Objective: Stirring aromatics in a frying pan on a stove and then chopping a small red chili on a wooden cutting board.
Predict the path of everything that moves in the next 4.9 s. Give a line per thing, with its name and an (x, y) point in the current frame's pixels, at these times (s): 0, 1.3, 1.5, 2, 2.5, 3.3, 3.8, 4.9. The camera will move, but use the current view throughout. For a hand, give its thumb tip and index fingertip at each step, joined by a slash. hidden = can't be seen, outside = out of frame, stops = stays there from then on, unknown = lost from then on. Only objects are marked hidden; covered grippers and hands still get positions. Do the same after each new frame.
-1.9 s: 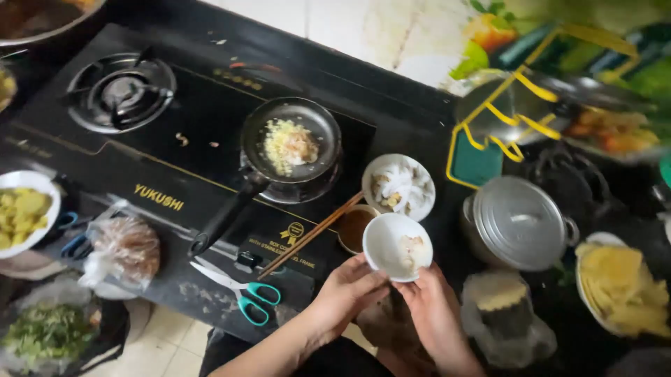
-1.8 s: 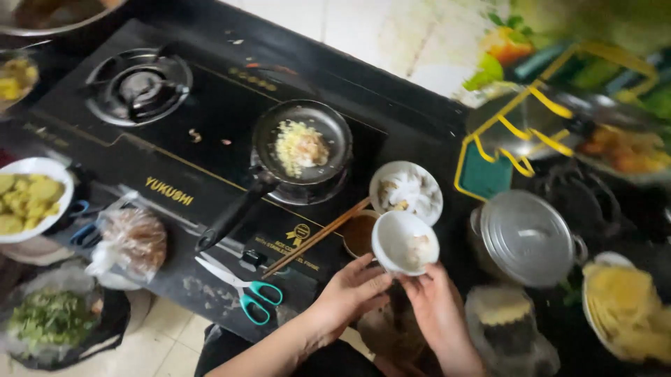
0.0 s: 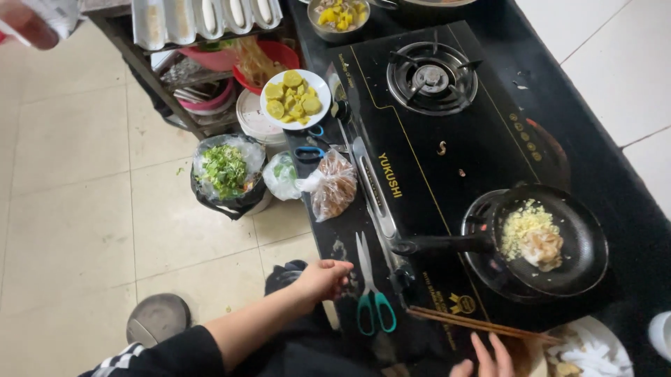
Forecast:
pair of wooden chopsticks: (482, 325) (560, 313) (586, 340) (572, 310) (574, 326) (569, 324) (552, 310) (515, 278)
small black frying pan: (549, 241) (540, 241) stops
left hand: (347, 267)/(351, 267) (413, 259)/(422, 251) (409, 260)/(421, 252) (407, 260)/(418, 251) (406, 259)/(418, 253) (413, 189)/(421, 181) (428, 154)/(433, 139) (428, 154)/(434, 148)
right hand: (472, 357)/(476, 338) (569, 309)/(577, 286) (612, 352)/(596, 329) (587, 324)/(569, 307) (587, 337)/(571, 319) (589, 337)/(577, 320) (559, 318)/(542, 301) (509, 280)/(511, 279)

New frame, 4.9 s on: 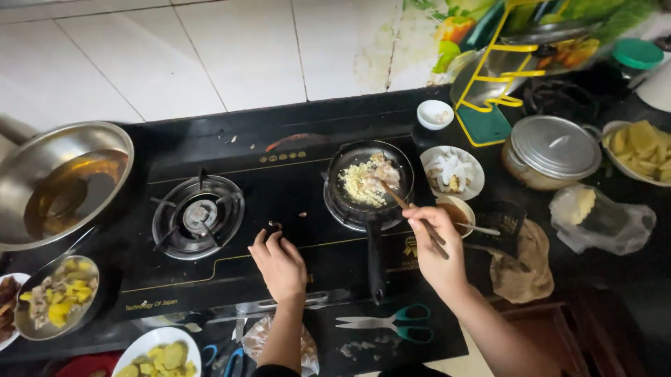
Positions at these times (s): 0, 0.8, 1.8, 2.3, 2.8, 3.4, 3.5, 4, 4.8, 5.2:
pair of wooden chopsticks: (412, 215) (433, 201) (428, 194) (430, 201) (416, 206) (425, 208) (428, 211) (434, 204) stops
right hand: (413, 218)/(413, 218) (435, 208)/(428, 209) (424, 206)/(418, 203) (428, 206)/(426, 198) (414, 209)/(407, 205) (427, 211)/(423, 209) (427, 213)/(421, 211) (436, 203)/(428, 201) (440, 203)/(436, 197) (432, 204)/(428, 194)

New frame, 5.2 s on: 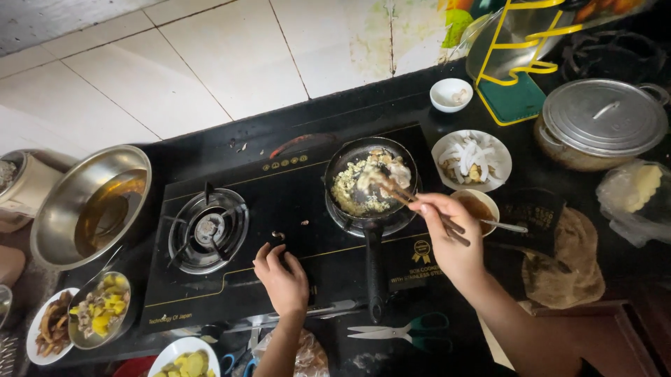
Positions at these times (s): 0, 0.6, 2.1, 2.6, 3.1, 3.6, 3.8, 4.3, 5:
pair of wooden chopsticks: (425, 210) (429, 200) (420, 196) (411, 194) (410, 185) (415, 190) (412, 179) (389, 193) (412, 204)
right hand: (423, 209)/(419, 198) (434, 196)/(438, 184) (431, 183)/(432, 175) (419, 186)/(417, 178) (410, 183)/(406, 173) (424, 176)/(425, 164) (422, 168)/(421, 161) (395, 182)/(393, 175) (413, 191)/(405, 186)

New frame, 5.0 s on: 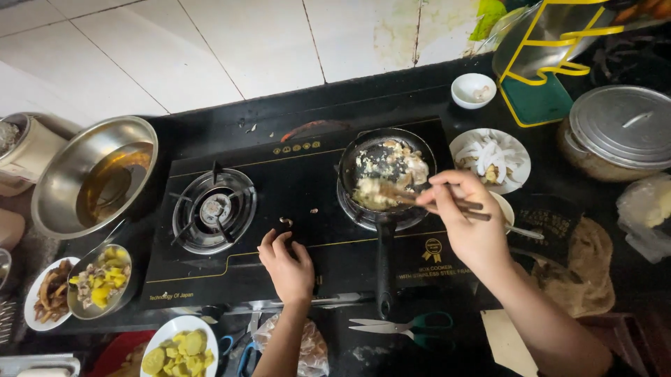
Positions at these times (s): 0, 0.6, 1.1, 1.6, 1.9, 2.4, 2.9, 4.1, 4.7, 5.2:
pair of wooden chopsticks: (434, 203) (420, 203) (437, 193) (433, 198) (431, 188) (427, 190) (444, 191) (462, 198) (461, 207) (463, 199)
right hand: (436, 189)/(428, 184) (421, 192)/(418, 181) (445, 178)/(443, 174) (439, 185)/(437, 180) (446, 171)/(443, 172) (442, 173)/(439, 173) (450, 173)/(448, 163) (474, 186)/(479, 176) (472, 192)/(473, 183) (476, 184)/(477, 181)

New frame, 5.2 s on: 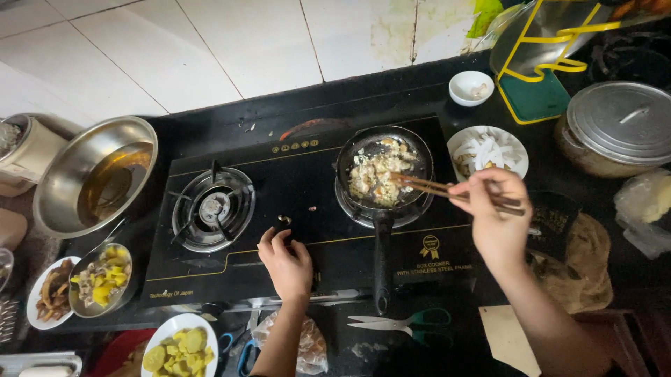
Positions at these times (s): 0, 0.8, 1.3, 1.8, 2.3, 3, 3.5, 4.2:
pair of wooden chopsticks: (459, 194) (419, 214) (438, 200) (440, 198) (428, 221) (439, 196) (439, 185) (431, 190)
right hand: (472, 178)/(473, 175) (425, 210)/(417, 204) (429, 206)/(420, 195) (441, 200)/(432, 188) (429, 219)/(422, 203) (438, 190)/(430, 176) (436, 180)/(427, 167) (424, 185)/(414, 177)

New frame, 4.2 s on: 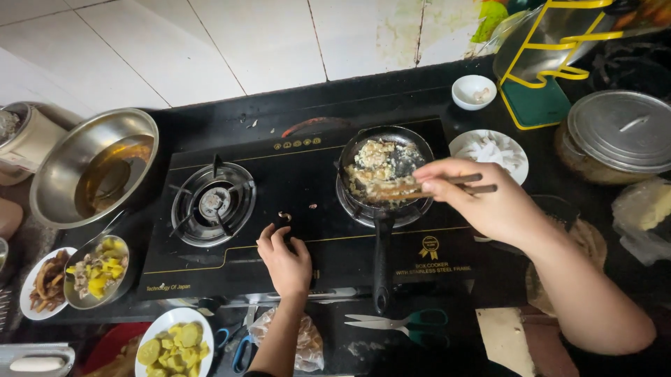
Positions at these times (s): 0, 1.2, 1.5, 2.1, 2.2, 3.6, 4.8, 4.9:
pair of wooden chopsticks: (434, 190) (427, 169) (415, 173) (422, 172) (416, 173) (423, 173) (442, 191) (432, 194)
right hand: (428, 184)/(418, 176) (424, 168)/(415, 158) (415, 174)/(403, 166) (418, 165)/(405, 156) (412, 166)/(398, 157) (422, 168)/(415, 160) (438, 179)/(426, 172) (439, 183)/(424, 180)

